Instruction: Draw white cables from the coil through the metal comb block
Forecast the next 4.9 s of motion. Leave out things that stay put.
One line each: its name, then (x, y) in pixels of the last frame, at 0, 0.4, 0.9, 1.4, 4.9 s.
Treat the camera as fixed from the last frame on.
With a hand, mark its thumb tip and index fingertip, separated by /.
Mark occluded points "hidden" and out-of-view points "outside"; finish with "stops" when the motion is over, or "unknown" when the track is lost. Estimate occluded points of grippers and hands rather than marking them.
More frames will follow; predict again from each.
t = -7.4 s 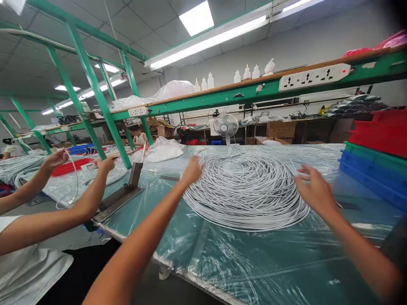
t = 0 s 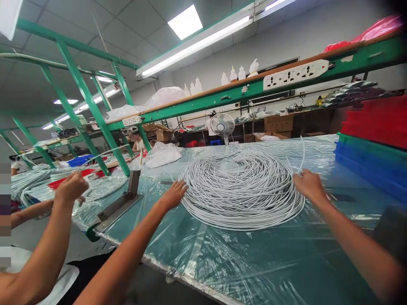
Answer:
white cable: hidden (146, 202) (157, 229) (287, 231) (226, 225)
left hand: (182, 197)/(187, 195) (182, 229)/(192, 215) (224, 284)/(216, 286) (389, 244)/(389, 249) unknown

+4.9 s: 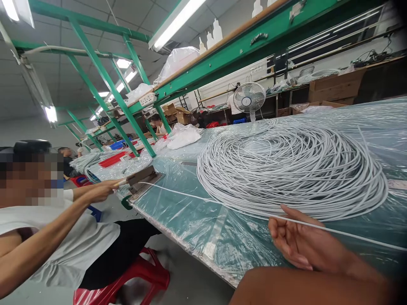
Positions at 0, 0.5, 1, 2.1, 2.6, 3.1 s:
white cable: (254, 213) (291, 232) (306, 222) hidden hidden hidden
white cable: hidden hidden hidden (127, 192) (176, 201) outside
right hand: (277, 205)/(274, 235) (378, 174)/(374, 168) outside (287, 204)/(274, 194) (281, 207)/(267, 194) (285, 203)/(274, 191)

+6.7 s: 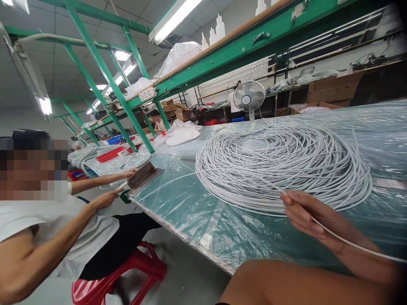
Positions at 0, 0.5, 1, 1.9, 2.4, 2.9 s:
white cable: hidden hidden hidden (134, 186) (149, 203) (329, 219)

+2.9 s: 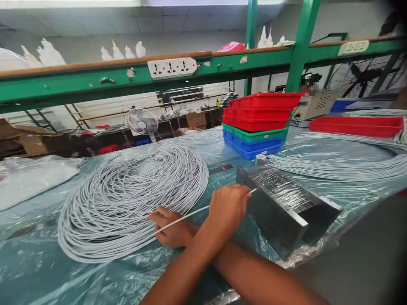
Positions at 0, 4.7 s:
left hand: (245, 194)/(247, 193) (69, 224)/(65, 208)
right hand: (157, 230)/(144, 222) (169, 178)/(172, 162)

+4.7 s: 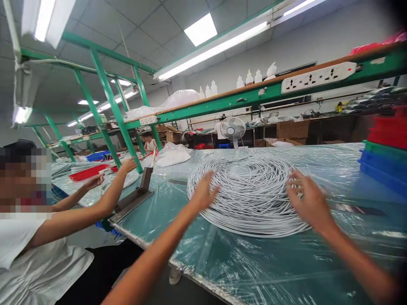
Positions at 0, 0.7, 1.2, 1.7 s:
white cable: hidden (159, 196) (159, 234) (258, 220)
left hand: (217, 187)/(215, 177) (161, 205)/(154, 184) outside outside
right hand: (286, 186)/(290, 171) (251, 230)/(242, 222) stops

